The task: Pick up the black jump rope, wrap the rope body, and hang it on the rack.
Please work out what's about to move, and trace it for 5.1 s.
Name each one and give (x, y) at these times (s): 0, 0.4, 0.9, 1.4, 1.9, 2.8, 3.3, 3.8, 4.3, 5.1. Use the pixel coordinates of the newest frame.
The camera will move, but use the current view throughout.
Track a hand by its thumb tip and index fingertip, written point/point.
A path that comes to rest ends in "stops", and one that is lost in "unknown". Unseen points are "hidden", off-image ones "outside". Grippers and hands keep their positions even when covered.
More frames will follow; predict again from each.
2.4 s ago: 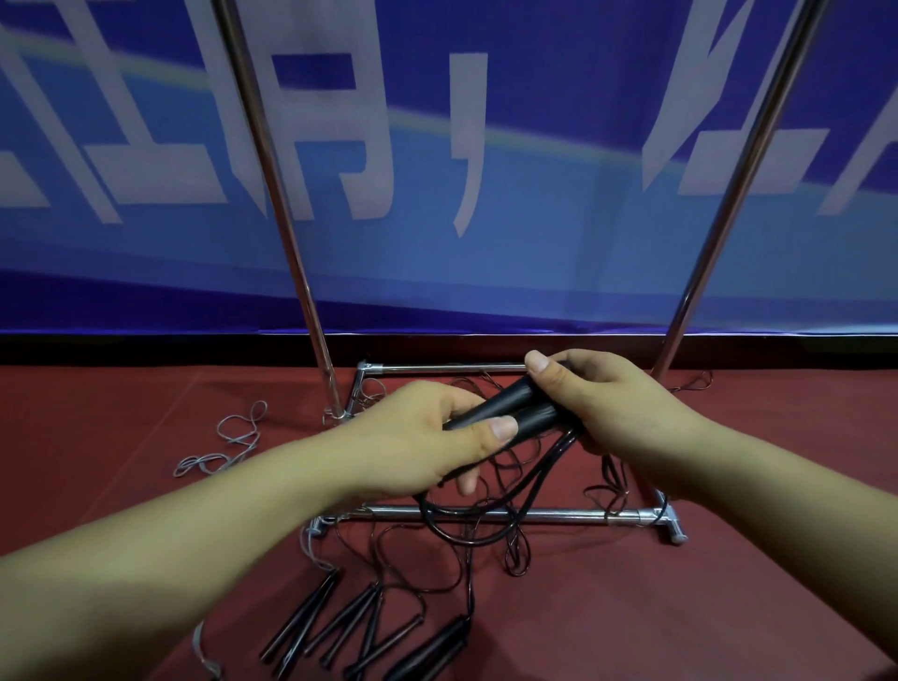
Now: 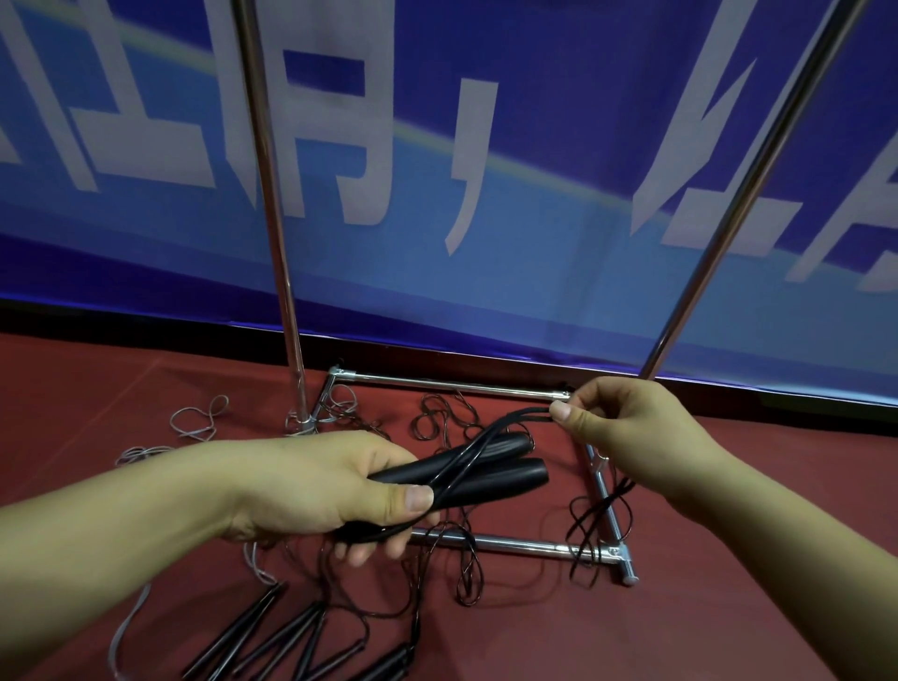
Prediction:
black jump rope: (452, 480) (454, 475) (449, 428) (410, 400) (399, 416) (463, 500) (451, 514) (464, 515) (478, 487) (420, 392)
right hand: (551, 403)/(571, 426) (555, 393)/(574, 419) (544, 411)/(562, 449) (498, 431)/(517, 463) (505, 428)/(536, 476) (532, 407)/(544, 440) (509, 426)/(510, 439) (507, 445)/(522, 450) (506, 420)/(540, 454) (477, 452)/(484, 472)

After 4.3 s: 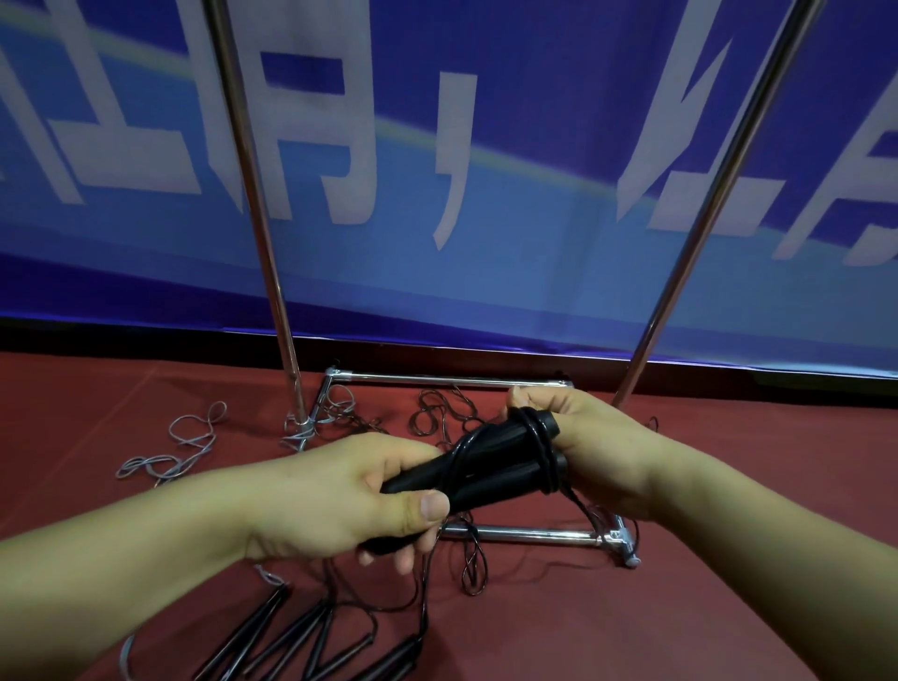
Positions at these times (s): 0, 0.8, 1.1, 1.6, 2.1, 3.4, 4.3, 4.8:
black jump rope: (470, 473) (411, 384) (393, 392) (401, 423) (469, 500) (433, 370) (404, 397) (443, 450)
left hand: (454, 502)/(437, 517) (404, 405)/(413, 420) (387, 408)/(393, 424) (389, 441)/(382, 456) (446, 520)/(426, 525) (420, 399)/(417, 425) (397, 410)/(394, 421) (432, 467)/(418, 473)
right hand: (496, 407)/(529, 438) (470, 441)/(477, 460) (472, 446)/(501, 468) (488, 419)/(521, 447) (501, 409)/(517, 426) (486, 404)/(484, 424) (477, 442)/(497, 453) (483, 414)/(500, 429)

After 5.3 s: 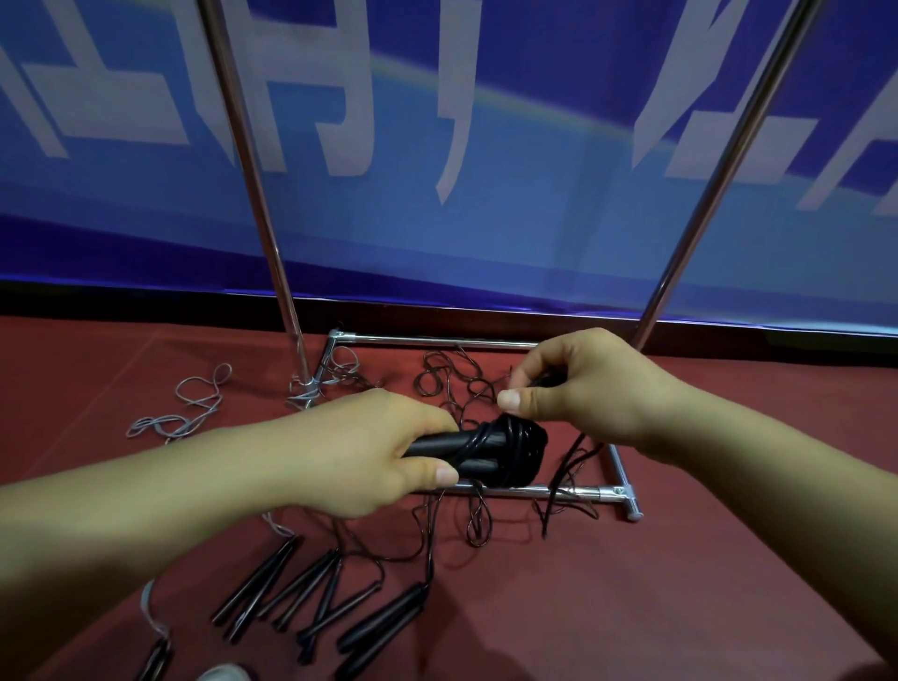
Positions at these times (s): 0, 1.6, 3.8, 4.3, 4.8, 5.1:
black jump rope: (474, 455) (448, 321) (472, 498) (501, 471) (458, 326) (444, 333)
left hand: (458, 472)/(444, 469) (440, 348)/(450, 365) (445, 504)/(435, 514) unknown
right hand: (494, 401)/(510, 403) (484, 354)/(482, 395) (478, 446)/(489, 437) (490, 424)/(500, 425) (483, 346)/(482, 394) (454, 370)/(465, 411)

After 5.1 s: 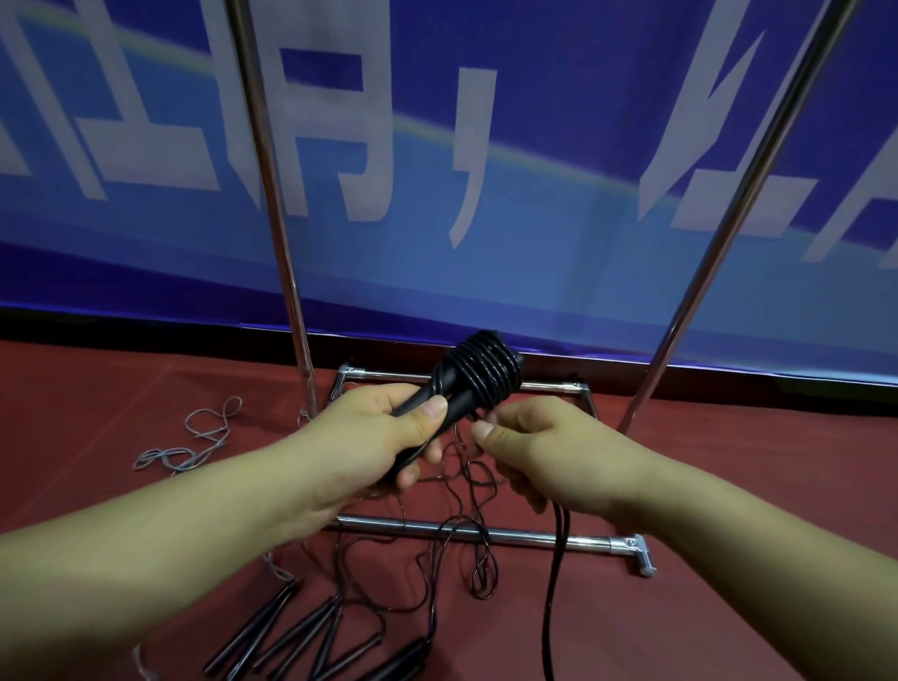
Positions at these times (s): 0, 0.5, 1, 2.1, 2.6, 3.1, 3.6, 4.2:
black jump rope: (457, 385) (465, 391) (439, 399) (496, 554) (525, 545) (479, 391) (451, 378) (436, 406)
left hand: (444, 401)/(451, 428) (451, 412)/(451, 430) (424, 412)/(421, 435) unknown
right hand: (466, 421)/(477, 465) (470, 390)/(482, 468) (481, 467)/(496, 496) (496, 504)/(511, 486) (509, 479)/(517, 495) (476, 440)/(503, 484) (466, 447)/(487, 469) (484, 460)/(501, 472)

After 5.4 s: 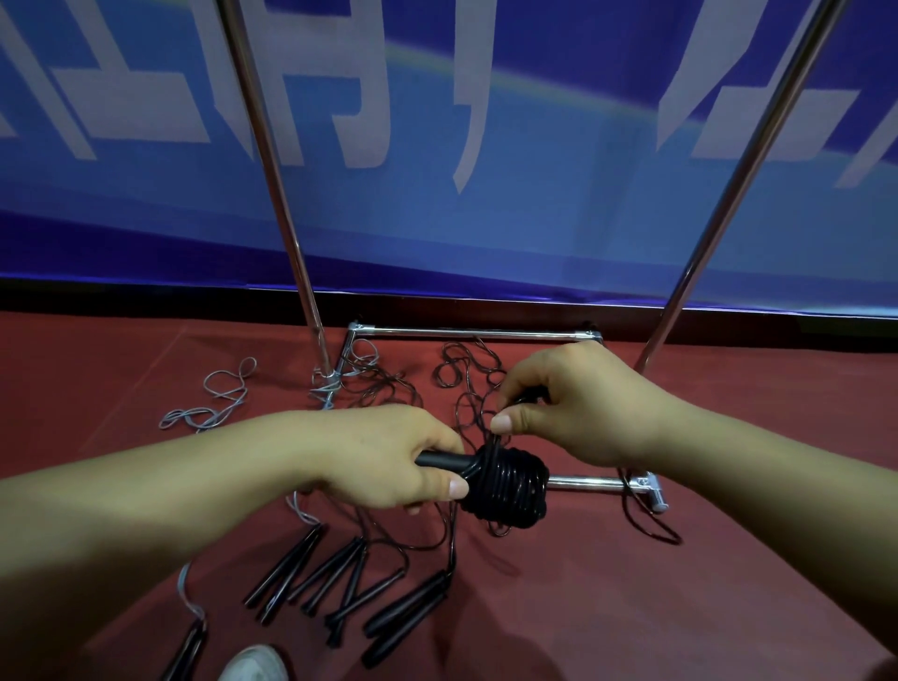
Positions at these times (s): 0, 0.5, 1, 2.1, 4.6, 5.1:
black jump rope: (488, 482) (514, 508) (530, 361) (457, 325) (529, 502) (509, 414)
right hand: (485, 421)/(499, 412) (506, 436)/(521, 431) (522, 395)/(532, 404) (487, 375)/(485, 395) (497, 431)/(517, 435) unknown

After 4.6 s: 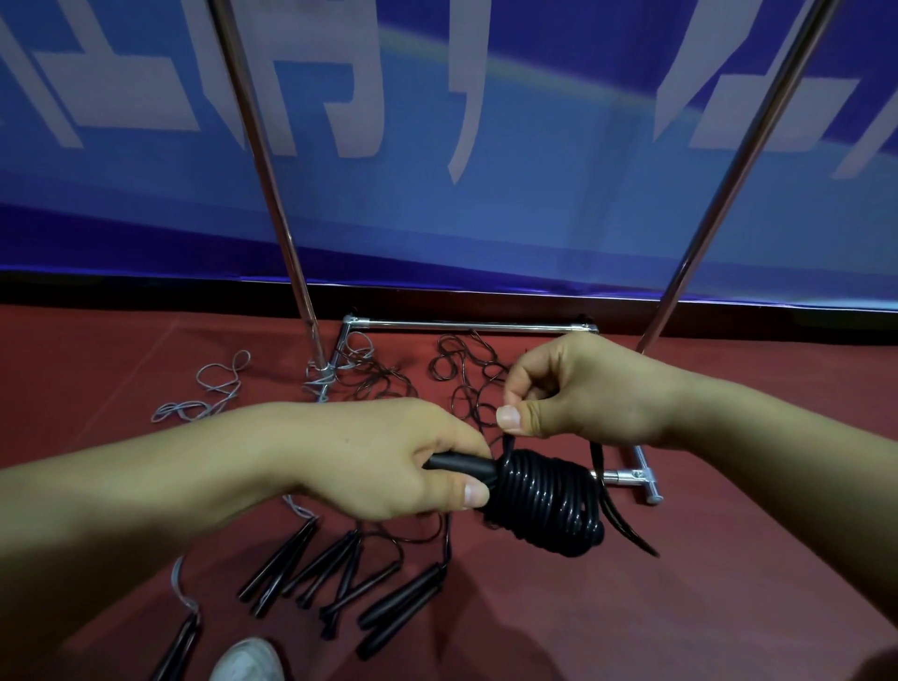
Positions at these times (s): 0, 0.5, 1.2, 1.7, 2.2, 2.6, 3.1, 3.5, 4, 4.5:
black jump rope: (522, 494) (502, 406) (478, 296) (473, 276) (417, 286) (441, 292) (476, 281) (479, 281) (430, 191) (420, 209)

